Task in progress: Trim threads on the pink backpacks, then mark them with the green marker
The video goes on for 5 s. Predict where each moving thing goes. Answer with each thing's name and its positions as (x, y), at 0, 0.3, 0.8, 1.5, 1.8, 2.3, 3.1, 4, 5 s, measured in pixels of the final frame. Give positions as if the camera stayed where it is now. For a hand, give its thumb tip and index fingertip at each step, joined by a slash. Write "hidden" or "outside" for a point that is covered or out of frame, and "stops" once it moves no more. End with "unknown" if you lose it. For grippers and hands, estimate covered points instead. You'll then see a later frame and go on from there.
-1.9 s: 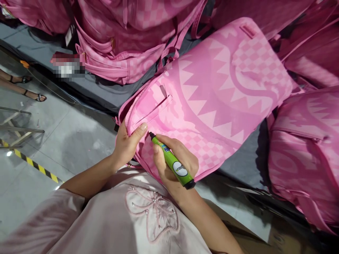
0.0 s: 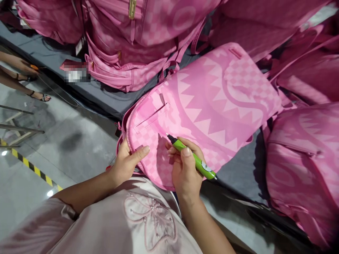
pink shark-print backpack: (201, 116) (196, 117) (196, 120) (183, 106) (184, 106) (185, 106) (187, 107) (188, 103) (190, 104)
green marker: (193, 157) (193, 152) (182, 109) (177, 116) (177, 116) (177, 114) (173, 116) (174, 124) (167, 136)
left hand: (148, 145)/(144, 128) (133, 120)/(136, 117) (132, 115)/(135, 111) (132, 113)/(136, 110) (133, 113)/(137, 112) (133, 115)/(136, 119) (134, 115)/(137, 119) (134, 113)/(135, 115) (133, 118)/(136, 118)
right hand: (184, 149)/(178, 140) (180, 146)/(176, 136) (162, 97)/(161, 106) (154, 105)/(154, 114) (154, 106)/(153, 115) (154, 106)/(154, 116) (153, 106)/(153, 116) (154, 116)/(152, 116) (148, 128)/(142, 121)

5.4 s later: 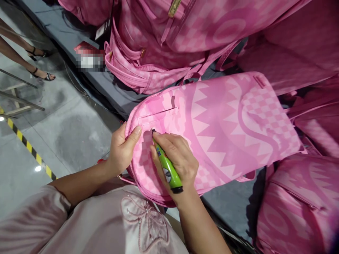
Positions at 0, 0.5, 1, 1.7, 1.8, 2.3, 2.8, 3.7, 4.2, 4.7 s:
pink shark-print backpack: (211, 133) (218, 135) (227, 141) (224, 155) (217, 155) (213, 160) (231, 163) (232, 162) (232, 158) (230, 155)
green marker: (167, 163) (161, 163) (162, 189) (156, 191) (156, 191) (164, 188) (201, 186) (220, 219) (193, 213) (196, 207)
left hand: (142, 129)/(144, 129) (141, 128)/(143, 125) (144, 123)/(141, 120) (142, 122)/(143, 117) (141, 119)/(142, 114) (140, 121)/(136, 121) (148, 150)/(150, 138) (159, 186)/(165, 165) (159, 184)/(163, 172) (155, 180)/(157, 171)
right hand: (153, 148)/(151, 138) (150, 146)/(149, 137) (146, 166)/(150, 160) (145, 173)/(150, 167) (145, 174)/(149, 167) (150, 176)/(158, 165) (196, 175)/(187, 168) (222, 206)/(201, 195) (185, 193)/(175, 192) (182, 189)/(173, 189)

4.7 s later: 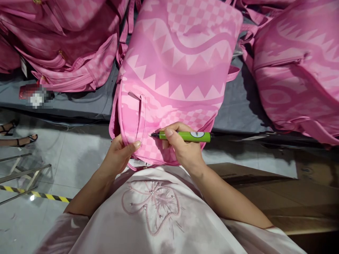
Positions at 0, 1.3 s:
right hand: (161, 132)/(161, 138) (155, 141)/(153, 137)

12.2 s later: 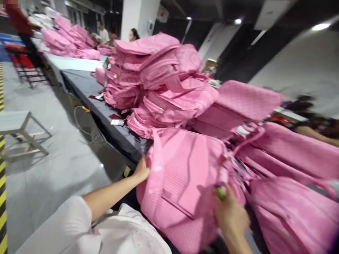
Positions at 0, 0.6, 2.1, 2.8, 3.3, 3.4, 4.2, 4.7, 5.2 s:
pink shark-print backpack: (185, 187) (173, 174) (183, 166) (183, 162) (183, 161) (184, 162) (188, 159) (186, 163) (190, 175)
green marker: (220, 192) (198, 199) (236, 202) (225, 197) (219, 197) (222, 198) (226, 193) (225, 196) (212, 229)
right hand: (215, 186)/(223, 184) (201, 201)/(203, 189) (222, 185)/(218, 188) (213, 183)/(210, 184) (210, 185)/(209, 184) (210, 185)/(209, 185) (215, 182)/(212, 183) (214, 183)/(210, 184) (203, 215)/(214, 207)

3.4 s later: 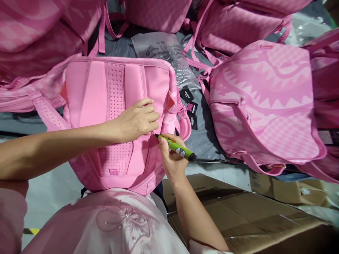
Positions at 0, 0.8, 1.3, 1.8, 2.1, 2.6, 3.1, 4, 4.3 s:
pink shark-print backpack: (119, 123) (120, 116) (120, 126) (118, 160) (145, 188) (154, 181) (160, 176) (152, 164) (153, 162)
green marker: (176, 147) (180, 138) (180, 141) (159, 230) (223, 211) (170, 180) (190, 178) (177, 127) (177, 127)
left hand: (155, 125)/(146, 128) (156, 128)/(146, 128) (155, 131)/(147, 127) (146, 126)/(138, 113) (150, 163)/(139, 154) (154, 137)/(182, 105) (161, 143)/(209, 113) (163, 131)/(192, 104) (160, 132)/(190, 105)
right hand: (160, 138)/(160, 134) (164, 131)/(163, 131) (164, 133)/(161, 133) (152, 197)/(151, 224) (212, 189)/(211, 182) (161, 170)/(165, 166) (174, 165)/(182, 156) (165, 134)/(180, 110) (166, 135)/(181, 109)

